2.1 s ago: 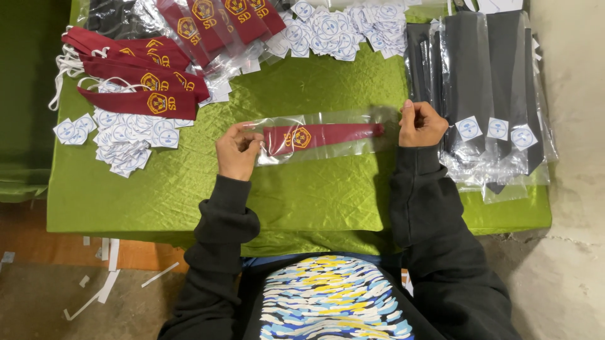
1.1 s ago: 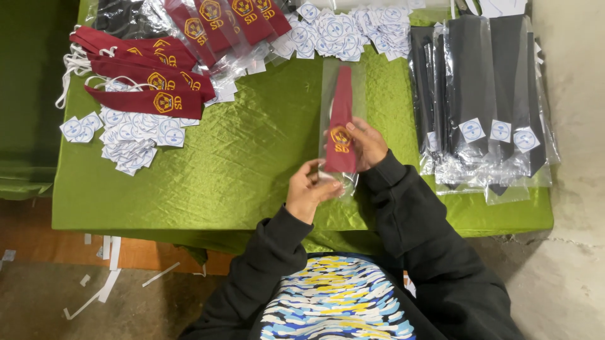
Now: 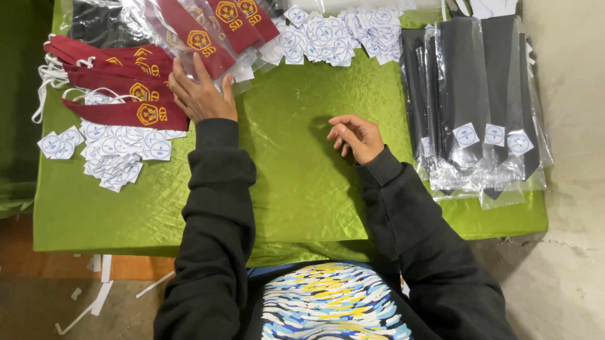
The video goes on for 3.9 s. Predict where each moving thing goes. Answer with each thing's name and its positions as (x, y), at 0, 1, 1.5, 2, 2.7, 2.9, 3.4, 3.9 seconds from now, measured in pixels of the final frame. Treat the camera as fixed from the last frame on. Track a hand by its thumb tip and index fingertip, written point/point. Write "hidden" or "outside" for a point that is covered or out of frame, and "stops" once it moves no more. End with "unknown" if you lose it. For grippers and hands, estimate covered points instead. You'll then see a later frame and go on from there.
red tie in clear plastic sleeve: (187, 27) (173, 28) stops
red tie with white elastic loop: (129, 113) (129, 113) (129, 113) (129, 113) (126, 117) (124, 117) (121, 116) (251, 121)
left hand: (225, 74)/(194, 55) (205, 110)/(176, 95) (177, 116)/(173, 118) (187, 115)/(172, 118) (168, 116)/(163, 115) (159, 111)/(159, 112) (145, 117)/(143, 113) (294, 126)/(293, 126)
right hand: (339, 127)/(331, 122) (337, 131)/(330, 126) (336, 131)/(331, 126) (336, 132)/(331, 127) (337, 133)/(332, 127) (337, 133)/(332, 127) (335, 132)/(330, 127) (332, 126)/(318, 121)

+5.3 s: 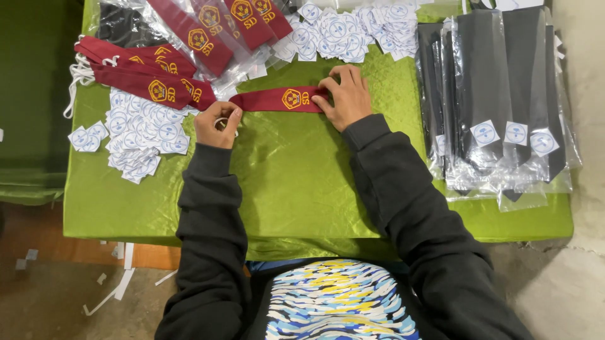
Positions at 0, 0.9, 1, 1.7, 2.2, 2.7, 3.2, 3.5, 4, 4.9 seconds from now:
red tie with white elastic loop: (279, 99) (338, 100) (336, 103) (313, 96) (306, 88) (302, 94) (305, 97) (305, 98) (308, 94) (313, 92)
left hand: (236, 113)/(240, 109) (185, 99)/(178, 89) (176, 99)/(166, 85) (327, 95)/(329, 86) (326, 95)/(317, 72) (320, 92)/(318, 78) (314, 89)/(311, 78) (310, 88)/(310, 78) (321, 92)/(314, 80) (324, 96)/(319, 98)
right hand: (318, 95)/(325, 88) (387, 84)/(388, 75) (386, 85)/(387, 78) (346, 98)/(346, 104) (340, 101)/(341, 116) (344, 100)/(342, 121) (339, 101)/(340, 118) (348, 90)/(347, 117) (362, 82)/(345, 119) (342, 94)/(341, 115)

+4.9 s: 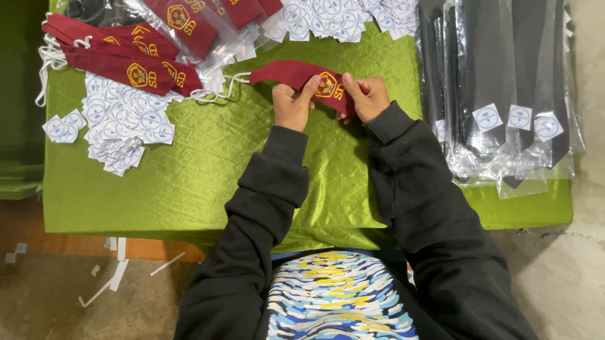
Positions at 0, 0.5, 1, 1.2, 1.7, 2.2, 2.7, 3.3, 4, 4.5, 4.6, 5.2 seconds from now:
red tie with white elastic loop: (306, 77) (309, 82) (313, 88) (313, 87) (317, 90) (315, 89) (306, 86) (310, 87) (309, 85) (314, 87) stops
left hand: (318, 81)/(313, 83) (314, 84)/(311, 94) (325, 78)/(321, 80) (324, 78)/(319, 81) (328, 79)/(324, 86) (324, 76)/(319, 89) (309, 70)/(310, 79) (313, 75)/(315, 79) (306, 74)/(316, 76) (311, 77)/(323, 78) stops
right hand: (338, 79)/(337, 102) (328, 101)/(336, 96) (333, 93)/(342, 106) (326, 100)/(330, 96) (333, 89)/(342, 109) (325, 96)/(339, 110) (327, 91)/(336, 108) (320, 109)/(332, 96) (331, 89)/(350, 101) (330, 86)/(344, 99) (318, 104)/(342, 98) (336, 83)/(346, 99)

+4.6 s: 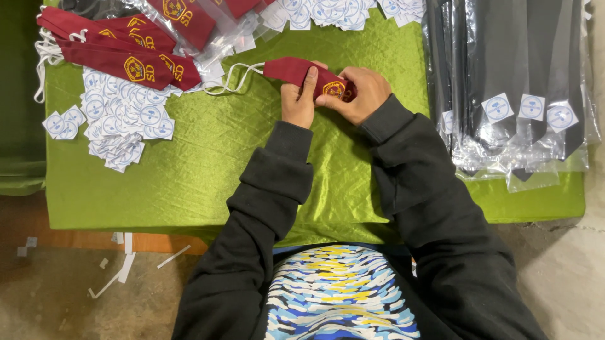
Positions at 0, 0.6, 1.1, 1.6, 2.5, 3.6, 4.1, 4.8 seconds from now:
red tie with white elastic loop: (317, 78) (316, 79) (318, 80) (320, 81) (316, 80) (325, 83) (321, 96) (333, 91)
left hand: (313, 69)/(326, 71) (315, 70)/(327, 71) (316, 70)/(327, 70) (319, 71)/(330, 70) (312, 68)/(323, 68) (326, 74)/(337, 80) (318, 68)/(329, 71) (330, 77)/(347, 71)
right hand: (320, 96)/(344, 90) (338, 75)/(348, 91) (332, 79)/(348, 95) (333, 79)/(350, 97) (337, 78)/(351, 97) (331, 93)/(335, 88) (328, 95)/(338, 92) (328, 96)/(334, 97)

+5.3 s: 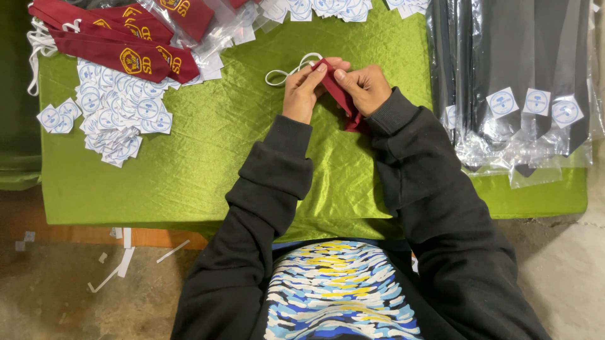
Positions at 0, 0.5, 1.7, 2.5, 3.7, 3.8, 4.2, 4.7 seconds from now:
red tie with white elastic loop: (338, 93) (349, 98) (317, 74) (293, 74) (319, 70) (317, 69) (333, 76) (340, 80)
left hand: (326, 66)/(341, 63) (330, 70)/(347, 68) (292, 57)/(296, 56) (315, 66)/(312, 52) (316, 68)/(307, 61) (313, 66)/(301, 64) (328, 74)/(316, 75) (334, 76)/(323, 79)
right hand: (334, 74)/(345, 103) (323, 98)/(335, 97) (331, 96)/(333, 94) (336, 75)/(343, 35) (381, 47)/(352, 39) (386, 51)/(354, 35) (381, 38)/(338, 62) (376, 42)/(345, 67)

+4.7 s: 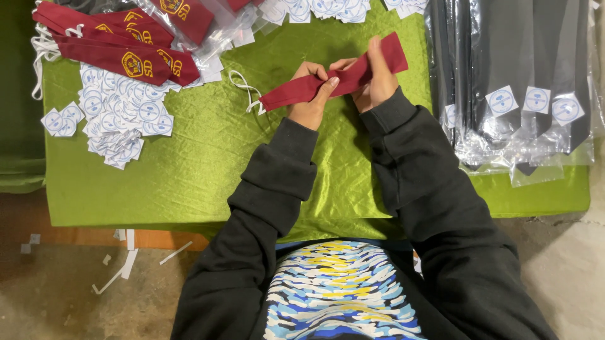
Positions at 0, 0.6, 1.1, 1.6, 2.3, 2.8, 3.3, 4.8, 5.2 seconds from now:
red tie with white elastic loop: (338, 80) (321, 70) (318, 67) (325, 73) (350, 71) (356, 70) (373, 64) (368, 59) (365, 58)
left hand: (333, 76)/(322, 79) (314, 68)/(304, 71) (312, 67)/(302, 70) (322, 70)/(311, 70) (331, 75)/(325, 67) (332, 76)/(329, 69) (326, 74)/(333, 70) (286, 61)/(290, 46) (296, 65)/(277, 44)
right hand: (374, 42)/(344, 67) (385, 39)/(358, 46) (352, 56)/(337, 64) (351, 56)/(342, 64) (368, 45)/(351, 61) (354, 54)/(353, 64) (344, 60)/(336, 66) (411, 37)/(374, 72) (396, 32)/(399, 37)

